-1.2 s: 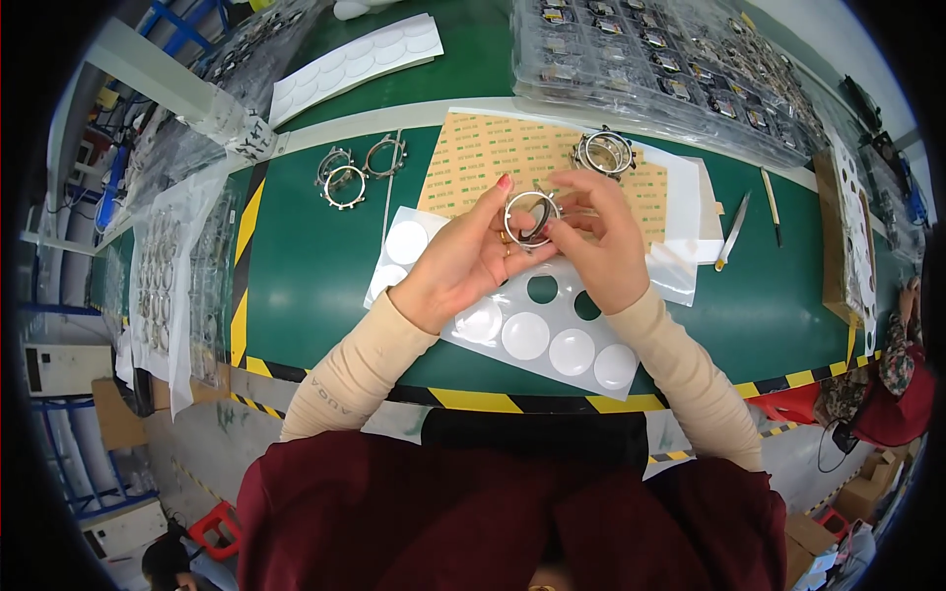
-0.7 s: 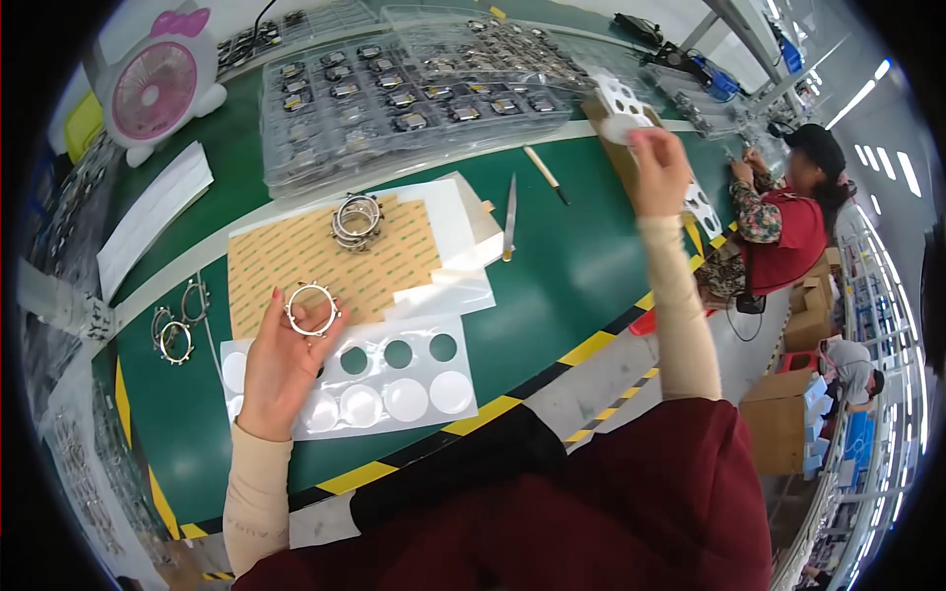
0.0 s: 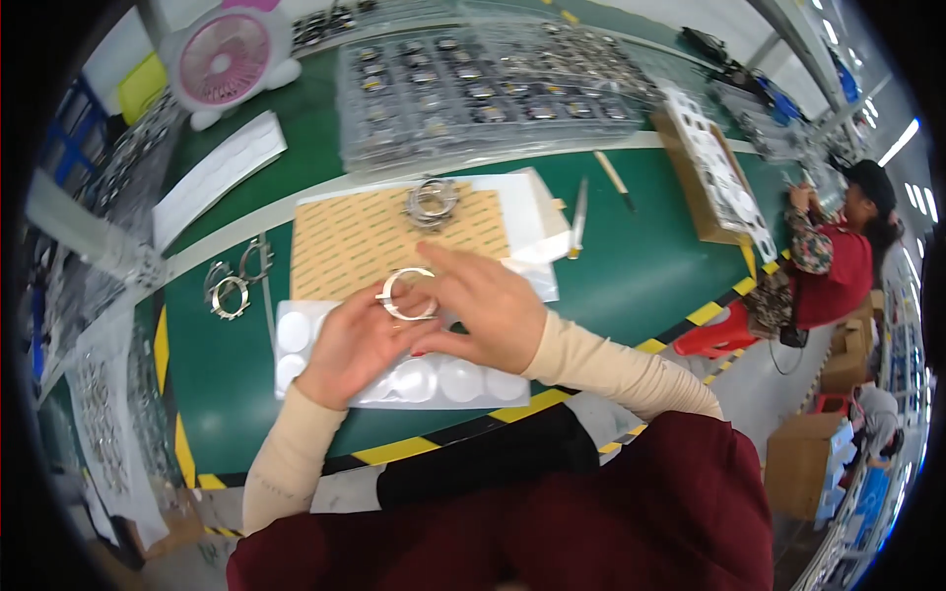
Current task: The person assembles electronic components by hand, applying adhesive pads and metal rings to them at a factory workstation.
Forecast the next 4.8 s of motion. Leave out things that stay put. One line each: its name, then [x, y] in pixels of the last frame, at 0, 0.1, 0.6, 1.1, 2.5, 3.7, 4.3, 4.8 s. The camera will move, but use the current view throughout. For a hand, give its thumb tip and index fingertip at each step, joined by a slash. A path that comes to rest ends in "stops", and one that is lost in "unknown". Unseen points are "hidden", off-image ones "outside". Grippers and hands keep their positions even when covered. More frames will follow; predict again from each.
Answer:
silver metal ring: [409, 293] [407, 291] [438, 194] [491, 174] stops
silver metal ring: [256, 260] [256, 260] [256, 260] [256, 260] hidden [387, 271] [387, 272] [392, 277]
white round adhesive pad: hidden hidden hidden [362, 343] [373, 315] [386, 267] [386, 269] [390, 275]
white sheet of round pads: [402, 359] [402, 359] [402, 359] [426, 375] [423, 353] stops
left hand: [369, 285]/[401, 284] [366, 275]/[406, 276] [327, 253]/[364, 253] [362, 389]/[336, 371] [244, 250]/[245, 235] [348, 246]/[383, 242] [351, 246]/[382, 245] [352, 248]/[386, 250]
right hand: [441, 312]/[436, 272] [412, 316]/[407, 277] [417, 221]/[434, 179] [384, 349]/[348, 303] [381, 310]/[373, 306] [387, 264]/[398, 241] [384, 269]/[396, 245] [370, 280]/[371, 267]

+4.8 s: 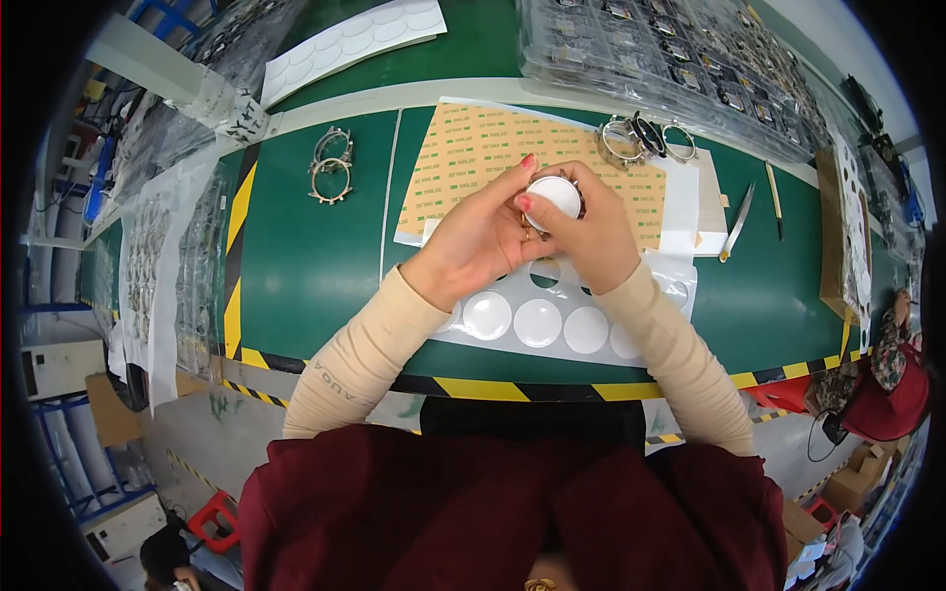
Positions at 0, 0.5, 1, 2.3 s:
silver metal ring: [551, 204] [553, 202] [538, 186] [550, 186]
white round adhesive pad: [553, 201] [552, 199] [537, 192] [860, 281]
left hand: [522, 157]/[557, 173] [522, 159]/[555, 173] [506, 153]/[540, 157] [510, 169]/[527, 186]
right hand: [529, 199]/[530, 184] [531, 207]/[534, 186] [551, 199]/[555, 151] [854, 288]/[870, 296]

